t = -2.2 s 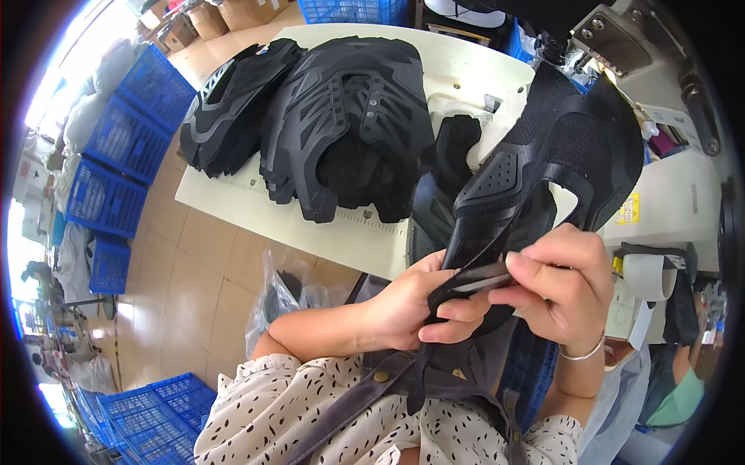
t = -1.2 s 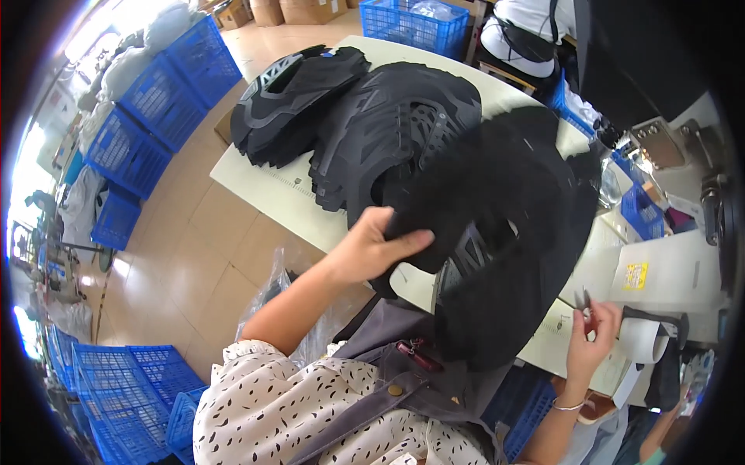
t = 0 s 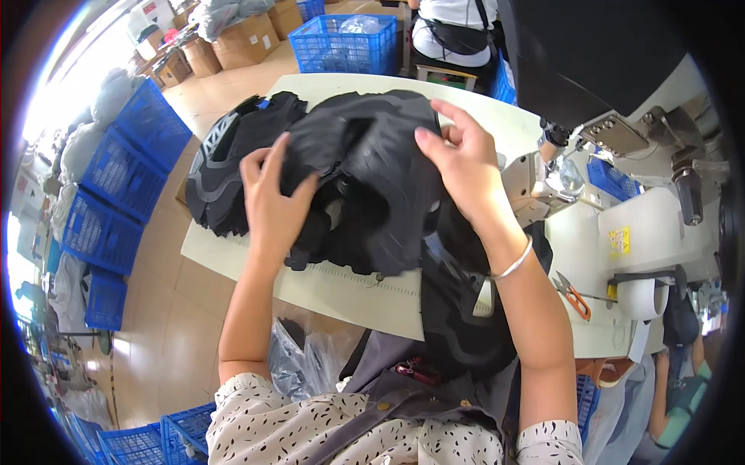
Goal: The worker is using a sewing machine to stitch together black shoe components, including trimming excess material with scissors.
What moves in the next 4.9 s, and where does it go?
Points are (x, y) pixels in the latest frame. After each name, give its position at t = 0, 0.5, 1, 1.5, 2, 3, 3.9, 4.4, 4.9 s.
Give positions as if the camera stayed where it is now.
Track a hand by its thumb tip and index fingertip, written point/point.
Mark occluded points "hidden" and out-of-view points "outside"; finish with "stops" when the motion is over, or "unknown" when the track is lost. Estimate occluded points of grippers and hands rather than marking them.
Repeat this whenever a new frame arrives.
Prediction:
black shoe upper: (367, 169) (350, 168) stops
stack of black shoe uppers: (233, 163) (233, 163) (237, 174) (203, 255) (219, 270) (509, 298) (506, 288) stops
left hand: (310, 178)/(286, 135) (195, 134)/(182, 139) (211, 156)/(218, 164) (164, 273)/(176, 266) (179, 300)/(194, 281) (442, 339)/(428, 270) (453, 312)/(433, 247) (527, 188)/(521, 125) (525, 154)/(518, 127)
right hand: (417, 136)/(430, 106) (402, 211)/(397, 177) (327, 220)/(319, 202) (260, 252)/(266, 228) (206, 247)/(245, 231) (548, 373)/(558, 327) (556, 316)/(573, 277) (581, 273)/(582, 263) (563, 305)/(560, 296)

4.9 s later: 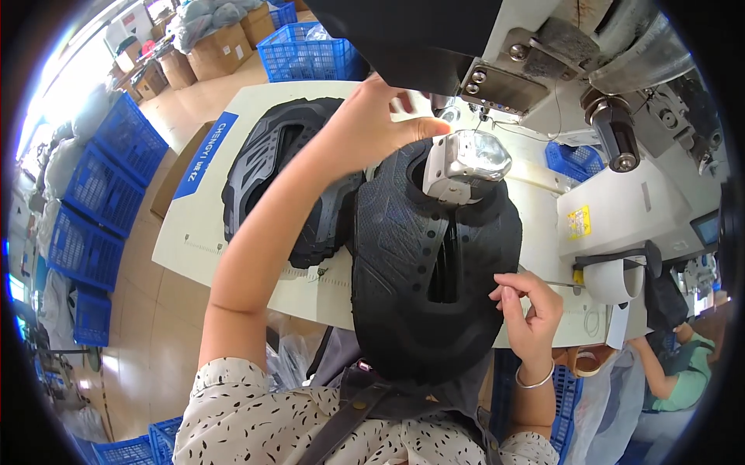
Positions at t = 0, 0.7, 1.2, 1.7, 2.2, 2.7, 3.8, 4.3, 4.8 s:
orange thread snips: (520, 279) (520, 279) (520, 279) (520, 279) (525, 274) (556, 267) (504, 195) (510, 228) (513, 232)
left hand: (437, 135)/(430, 110) (456, 136)/(455, 134) (451, 181)/(455, 183) (462, 154)/(466, 136) (470, 158)/(476, 153) (457, 201)/(463, 190) (479, 180)/(483, 172) (456, 171)/(457, 148) (462, 158)/(459, 145)
right hand: (506, 289)/(501, 280) (522, 310)/(515, 302) (526, 304)/(519, 296) (528, 305)/(521, 298) (528, 280)/(535, 260) (549, 279)/(552, 265) (518, 215)/(521, 205) (539, 231)/(523, 226) (543, 238)/(524, 229)

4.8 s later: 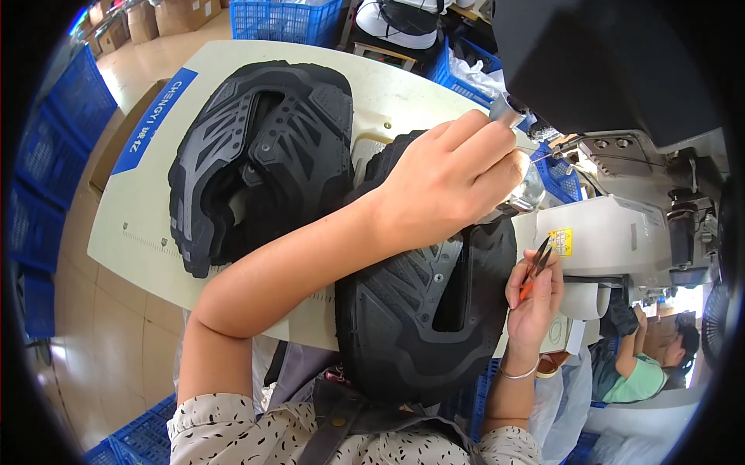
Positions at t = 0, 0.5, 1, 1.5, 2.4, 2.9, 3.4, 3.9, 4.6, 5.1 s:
orange thread snips: (536, 269) (535, 269) hidden hidden (560, 217) (525, 287) (563, 301) stops
black shoe upper: hidden hidden hidden hidden hidden hidden (434, 292) (451, 289) (457, 323) (478, 300)
left hand: (497, 179)/(503, 167) (496, 180)/(511, 162) (497, 178)/(510, 163) (496, 177)/(509, 162) (494, 178)/(506, 164) (501, 191)/(498, 135) (388, 328)/(335, 249) (400, 326)/(374, 243) (449, 334)/(483, 302) (433, 284)/(448, 253)

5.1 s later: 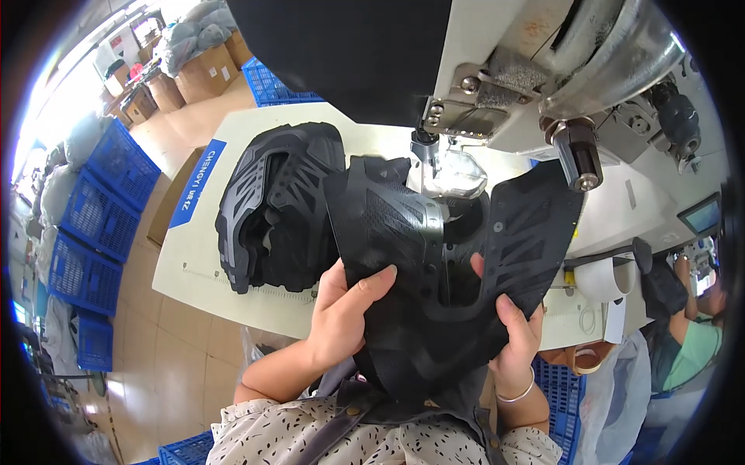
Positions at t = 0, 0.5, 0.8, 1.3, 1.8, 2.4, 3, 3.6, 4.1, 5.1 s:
black shoe upper: (442, 285) (442, 263) (428, 261) (426, 265) (418, 263) (420, 261) (422, 254) (445, 250) (445, 239) (448, 209)
left hand: (391, 273)/(403, 247) (390, 233)/(402, 200) (383, 229)/(390, 195) (383, 231)/(394, 198) (388, 231)/(399, 196) (389, 227)/(403, 195) (400, 217)/(418, 190) (402, 217)/(414, 185) (414, 242)/(411, 265) (411, 204)/(415, 213)
right hand: (507, 297)/(503, 251) (507, 267)/(493, 227) (547, 207)/(563, 180) (515, 232)/(515, 217) (502, 276)/(489, 289) (515, 292)/(503, 251) (528, 320)/(487, 319) (510, 257)/(500, 228) (503, 263)/(501, 240) (470, 238)/(464, 239)

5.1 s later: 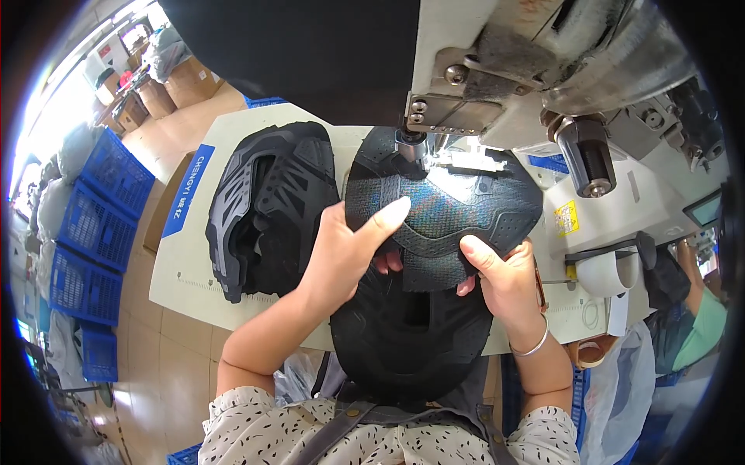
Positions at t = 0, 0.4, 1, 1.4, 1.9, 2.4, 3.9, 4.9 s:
black shoe upper: (442, 209) (437, 208) (426, 218) (423, 216) (442, 216) (445, 216) (444, 228) (442, 228)
left hand: (402, 206)/(407, 214) (405, 237)/(411, 245) (414, 213)/(418, 207) (414, 205)/(416, 200) (415, 202)/(412, 197) (414, 195)/(410, 182) (422, 220)/(415, 256) (403, 244)/(414, 248)
right hand: (467, 239)/(460, 240) (447, 258)/(439, 256) (529, 254)/(525, 237) (513, 198)/(502, 185) (524, 192)/(518, 170) (522, 190)/(516, 168) (513, 238)/(512, 209) (533, 232)/(528, 219)

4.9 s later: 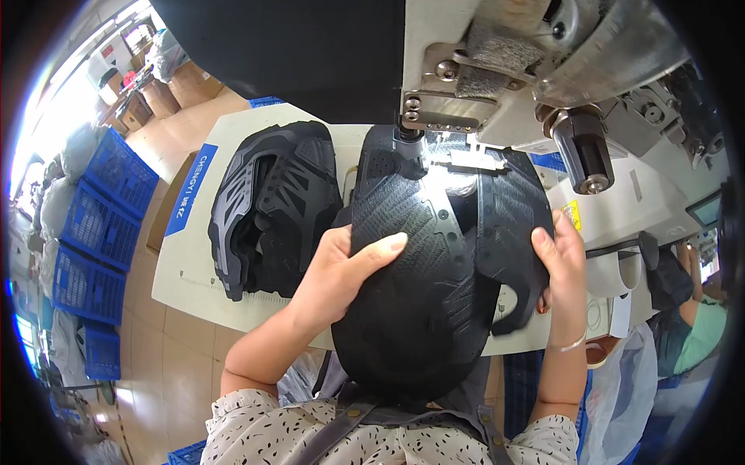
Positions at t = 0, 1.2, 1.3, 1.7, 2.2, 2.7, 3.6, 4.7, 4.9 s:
orange thread snips: hidden hidden hidden hidden (541, 264) (496, 251) (524, 242) (522, 246) hidden
black shoe upper: (442, 227) (433, 177) (434, 175) (403, 144) (396, 229) (396, 228) (301, 116) (278, 208) (278, 208)
left hand: (403, 243)/(414, 247) (363, 166)/(355, 171) (362, 164)/(355, 162) (369, 126)/(364, 115) (350, 198)/(356, 174) (357, 201)/(360, 176) (291, 81)/(292, 64) (395, 303)/(353, 227) (393, 299)/(363, 231)
right hand: (534, 231)/(529, 218) (524, 206)/(523, 181) (525, 203)/(523, 179) (518, 181)/(506, 172) (550, 289)/(555, 273) (500, 269)/(521, 250) (531, 262)/(539, 245) (478, 293)/(504, 245) (487, 267)/(514, 222)

